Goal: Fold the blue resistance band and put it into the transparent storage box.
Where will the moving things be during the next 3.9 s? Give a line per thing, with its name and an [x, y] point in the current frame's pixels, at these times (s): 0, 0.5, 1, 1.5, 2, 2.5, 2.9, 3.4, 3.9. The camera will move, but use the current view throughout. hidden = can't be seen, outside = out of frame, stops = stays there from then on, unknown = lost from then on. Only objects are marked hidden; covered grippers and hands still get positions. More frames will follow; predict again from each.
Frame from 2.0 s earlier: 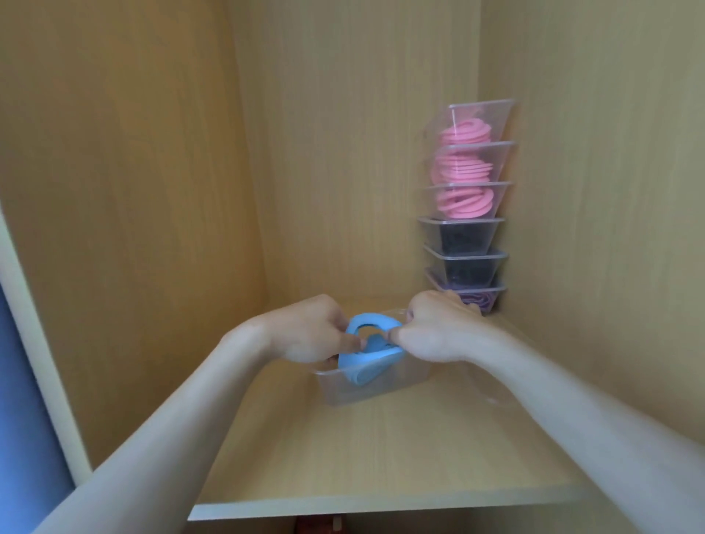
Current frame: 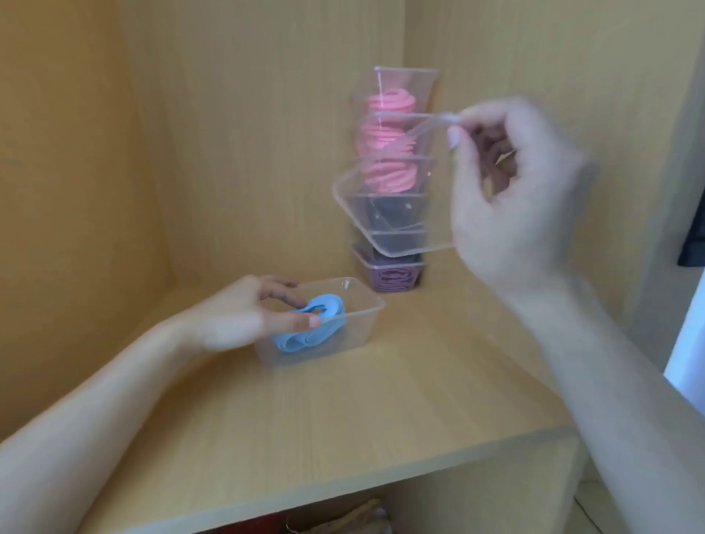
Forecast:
transparent storage box: [322, 327] [320, 326] [317, 324] [317, 323] [319, 322] [316, 324] [316, 325] [316, 323] [305, 322]
clear plastic lid: hidden [317, 283] [312, 289] [314, 298] [318, 297] [315, 300] [315, 301] [316, 300] [306, 300]

